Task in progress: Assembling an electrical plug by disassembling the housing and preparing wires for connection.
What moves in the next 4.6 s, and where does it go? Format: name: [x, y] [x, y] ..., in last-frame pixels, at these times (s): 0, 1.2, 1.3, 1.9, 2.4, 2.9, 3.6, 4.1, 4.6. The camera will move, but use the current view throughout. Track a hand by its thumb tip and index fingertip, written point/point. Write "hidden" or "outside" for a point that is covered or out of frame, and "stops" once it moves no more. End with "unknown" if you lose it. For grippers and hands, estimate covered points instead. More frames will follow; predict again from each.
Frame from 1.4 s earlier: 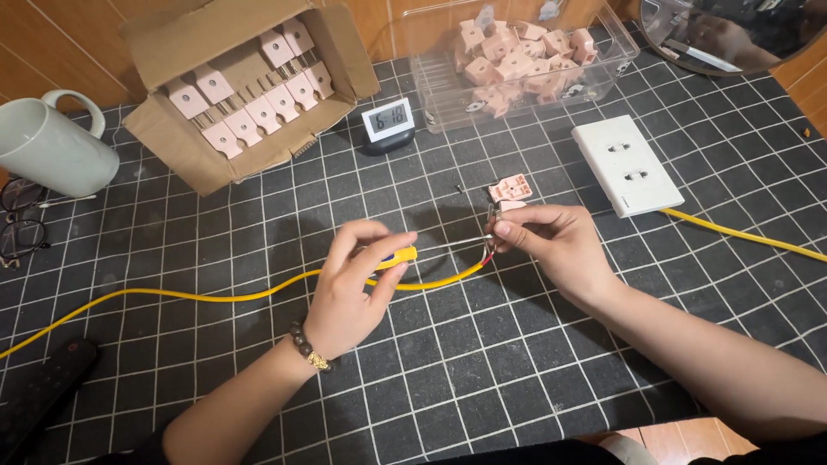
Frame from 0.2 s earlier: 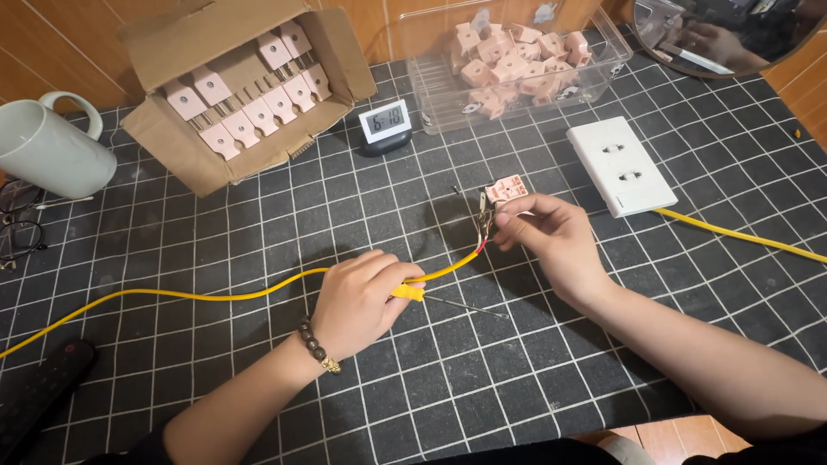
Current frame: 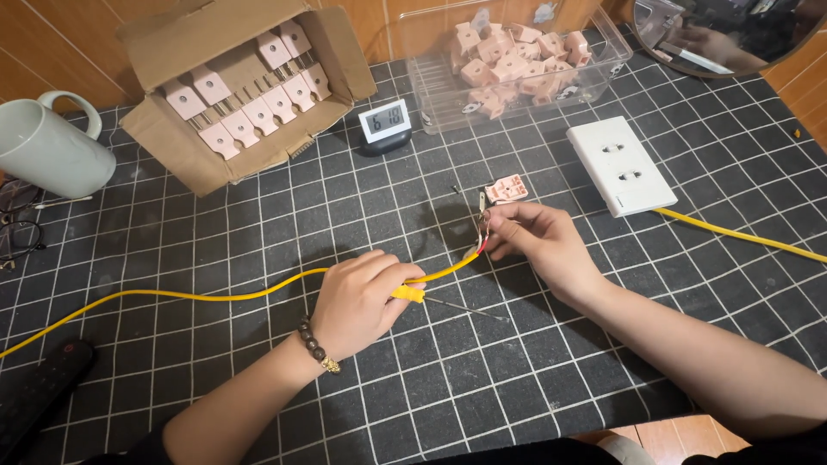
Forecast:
yellow and blue screwdriver: [420, 296] [410, 259] [410, 259] [417, 262] [416, 260] [417, 262] [411, 257] [419, 252] [420, 272]
metal plug prong with brass terminal: [482, 209] [471, 242] stops
left hand: [414, 283]/[421, 277] [398, 263]/[409, 248] [399, 265]/[410, 249] [400, 266]/[416, 248] [405, 271]/[421, 251] [399, 269]/[421, 251] [401, 259]/[410, 239] [408, 266]/[415, 231] [425, 291]/[419, 262]

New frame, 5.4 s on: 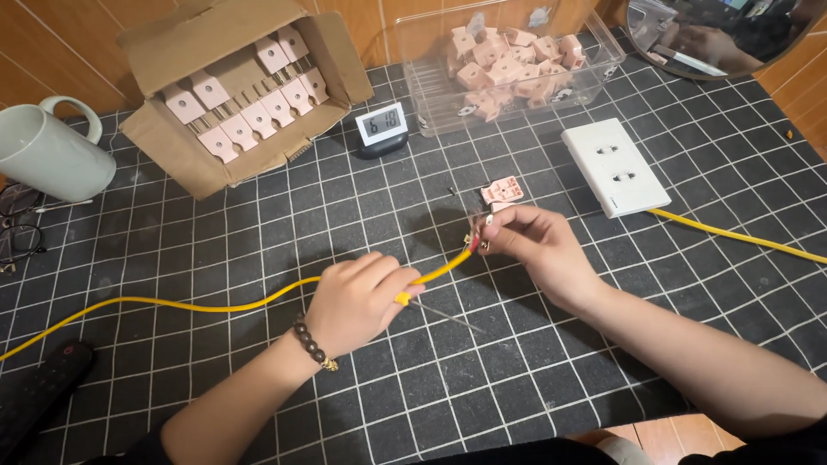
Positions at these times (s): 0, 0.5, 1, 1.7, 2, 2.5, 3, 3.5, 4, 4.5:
yellow and blue screwdriver: [408, 300] [373, 259] [418, 347] [404, 330] [407, 330] [413, 331] [418, 333] [407, 295] [418, 266] [414, 269]
yellow cable with stripped end: [242, 306] [221, 264] [227, 257] stops
pink plug housing base half: [501, 207] [501, 207] [501, 207] [471, 266] [455, 309] [460, 299] [463, 300] [477, 270] [497, 233] [495, 235]
metal plug prong with brass terminal: [482, 227] [466, 260] [458, 315] [449, 293] [449, 295] [451, 295] [453, 297] [459, 267] [481, 225] [482, 227]
left hand: [416, 288]/[414, 277] [368, 240]/[369, 213] [428, 309]/[447, 303] [426, 298]/[435, 291] [427, 299]/[435, 292] [423, 297]/[434, 291] [416, 294]/[438, 291] [425, 292]/[413, 256] [412, 286]/[411, 257] [403, 274]/[407, 267]
right hand: [484, 228]/[482, 229] [468, 257]/[467, 251] [457, 300]/[448, 290] [486, 247]/[457, 250] [456, 317]/[441, 302] [453, 321]/[439, 297] [450, 318]/[439, 296] [464, 283]/[456, 265] [480, 239]/[479, 218] [484, 240]/[482, 218]

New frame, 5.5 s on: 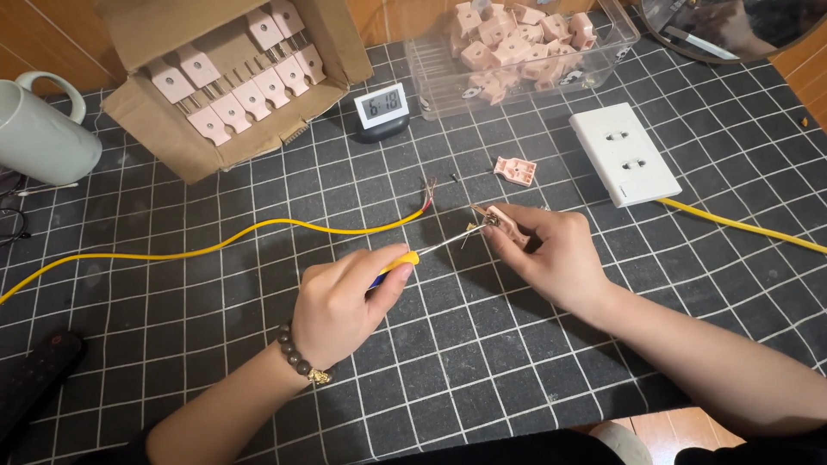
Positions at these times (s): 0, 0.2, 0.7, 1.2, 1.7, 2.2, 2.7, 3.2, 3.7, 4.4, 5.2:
yellow and blue screwdriver: [415, 257] [414, 259] [424, 262] [421, 265] [423, 264] [410, 245] [373, 270] [383, 270] [402, 334] [418, 346] [416, 249]
pink plug housing base half: [505, 225] [505, 227] [504, 229] [503, 229] [504, 230] [513, 203] [493, 227] [487, 255] [472, 273] [468, 300] [495, 226]
metal plug prong with brass terminal: [469, 231] [469, 231] [469, 231] [469, 231] [469, 231] [469, 231] [454, 254] [437, 276] [452, 286] [456, 298] [489, 213]
metal plug prong with brass terminal: [486, 216] [486, 217] [486, 220] [485, 220] [486, 220] [502, 188] [479, 212] [473, 243] [454, 260] [455, 285] [496, 208]
left hand: [404, 269]/[406, 257] [403, 266]/[407, 255] [415, 272]/[431, 263] [416, 281]/[422, 256] [416, 278]/[425, 256] [400, 253]/[415, 233] [412, 256]/[419, 248] [430, 280]/[438, 265] [429, 287]/[443, 281] [432, 299]/[449, 296] [411, 266]/[407, 242]
right hand: [491, 232]/[489, 210] [492, 233]/[491, 211] [493, 235]/[491, 214] [491, 237]/[490, 216] [491, 237]/[491, 217] [501, 204]/[491, 204] [485, 220]/[469, 236] [476, 253]/[458, 267] [464, 265]/[456, 288] [461, 308]/[457, 320] [487, 227]/[474, 232]

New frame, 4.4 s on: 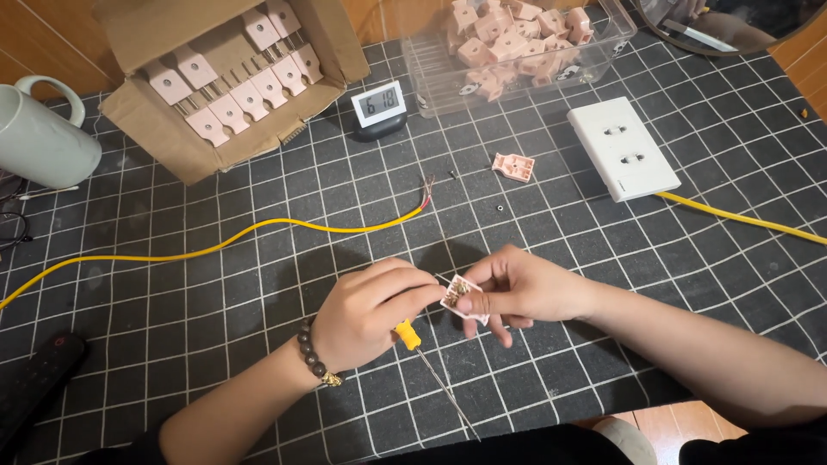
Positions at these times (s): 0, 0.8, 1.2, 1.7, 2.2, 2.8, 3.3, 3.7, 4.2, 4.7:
yellow and blue screwdriver: [413, 344] [411, 247] [411, 253] [409, 256] [409, 257] [414, 253] [413, 257] [416, 260] [421, 260] [401, 244]
pink plug housing base half: [464, 297] [490, 223] [493, 220] [495, 220] [494, 220] [492, 221] [490, 220] [492, 220] [494, 222] [559, 148]
metal plug prong with brass terminal: [451, 296] [483, 210] [482, 208] [483, 207] [483, 207] [480, 209] [480, 211] [481, 210] [482, 213] [555, 128]
metal plug prong with brass terminal: [451, 283] [491, 205] [493, 203] [495, 202] [493, 203] [490, 205] [486, 205] [488, 204] [489, 206] [568, 128]
left hand: [428, 297]/[444, 294] [405, 264]/[401, 241] [400, 264]/[403, 250] [397, 263]/[400, 254] [393, 263]/[399, 257] [414, 273]/[419, 249] [410, 270]/[416, 247] [409, 274]/[419, 251] [410, 267]/[431, 268] [391, 257]/[410, 251]
right hand: [457, 306]/[453, 318] [482, 224]/[469, 230] [483, 223]/[473, 222] [486, 226]/[478, 216] [483, 227]/[477, 212] [484, 225]/[482, 213] [484, 227]/[481, 214] [486, 227]/[482, 218] [489, 229]/[483, 229] [556, 139]/[542, 147]

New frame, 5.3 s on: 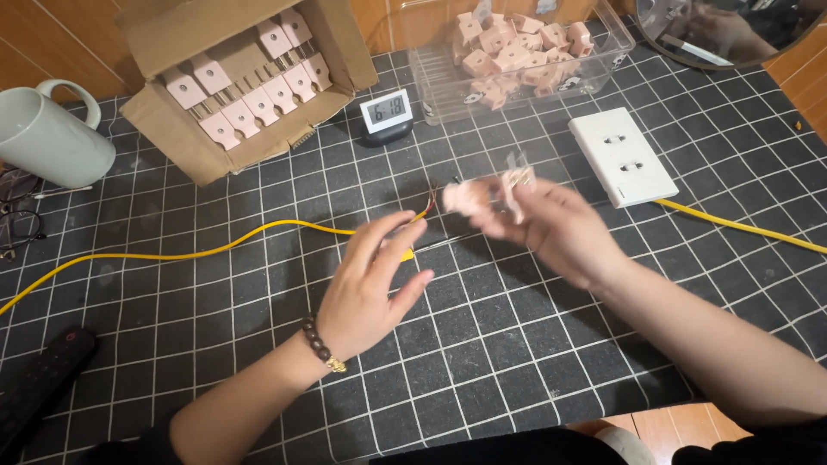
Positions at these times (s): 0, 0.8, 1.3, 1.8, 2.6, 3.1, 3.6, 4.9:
yellow and blue screwdriver: [410, 253] [410, 253] [410, 253] [410, 253] [395, 242] [388, 237] stops
pink plug housing base half: [518, 189] [484, 250] [475, 255] [462, 271] [464, 250] [461, 215] [499, 216] [453, 289]
pink plug housing cover half: [467, 198] [444, 261] [447, 276] [448, 285] [461, 249] [459, 215] [495, 216] [448, 289]
metal plug prong with brass terminal: [522, 173] [470, 227] [460, 236] [448, 249] hidden hidden [478, 206] [438, 266]
metal plug prong with brass terminal: [533, 172] [480, 223] [469, 231] [461, 247] hidden hidden [485, 200] [451, 263]
left hand: [423, 266]/[422, 220] [433, 284]/[437, 282] [444, 291]/[447, 288] [451, 309]/[452, 289] [452, 306]/[459, 268] [383, 257]/[396, 242] [440, 305]/[457, 288] [447, 306]/[446, 294]
right hand: [514, 183]/[489, 195] [483, 238]/[458, 262] [478, 247]/[453, 262] [453, 273]/[433, 267] [461, 270]/[449, 255] [461, 234]/[459, 218] [497, 239]/[497, 212] [453, 321]/[440, 289]

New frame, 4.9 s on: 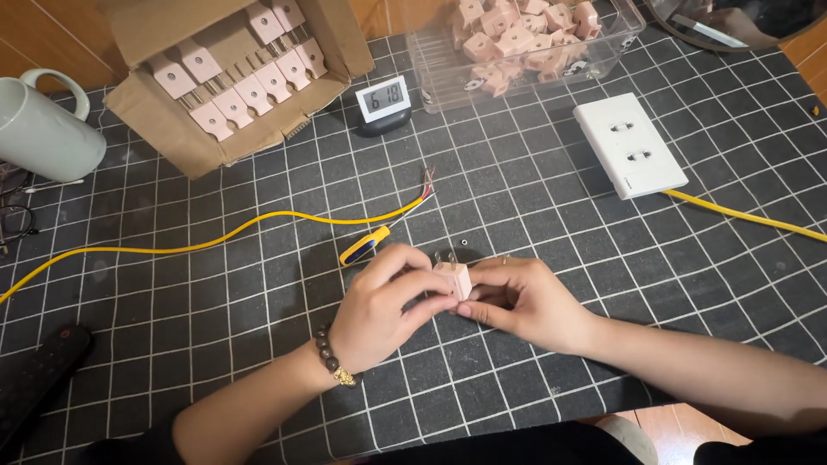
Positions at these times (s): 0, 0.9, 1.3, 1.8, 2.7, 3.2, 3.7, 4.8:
yellow and blue screwdriver: [386, 230] [386, 230] [386, 230] [386, 230] [386, 230] [384, 232] [411, 225] [428, 254]
pink plug housing base half: [455, 282] [435, 265] [437, 272] [453, 294] [449, 286] [506, 214] [510, 202] [500, 207]
pink plug housing cover half: [450, 282] [437, 264] [440, 270] [453, 294] [446, 283] [505, 213] [509, 202] [492, 209]
metal plug prong with brass terminal: [439, 258] hidden hidden hidden hidden hidden hidden [482, 182]
metal plug prong with brass terminal: [452, 256] hidden hidden hidden hidden hidden hidden [493, 179]
left hand: [448, 299]/[448, 287] [434, 270]/[429, 253] [439, 278]/[434, 259] [455, 300]/[452, 274] [453, 298]/[445, 274] [376, 251]/[385, 215] [400, 249]/[403, 220] [417, 264]/[428, 254]
right hand: [455, 314]/[441, 282] [475, 255]/[471, 245] [472, 258]/[468, 250] [467, 267]/[464, 265] [458, 315]/[446, 288] [502, 230]/[497, 218] [506, 217]/[500, 201] [491, 231]/[498, 207]

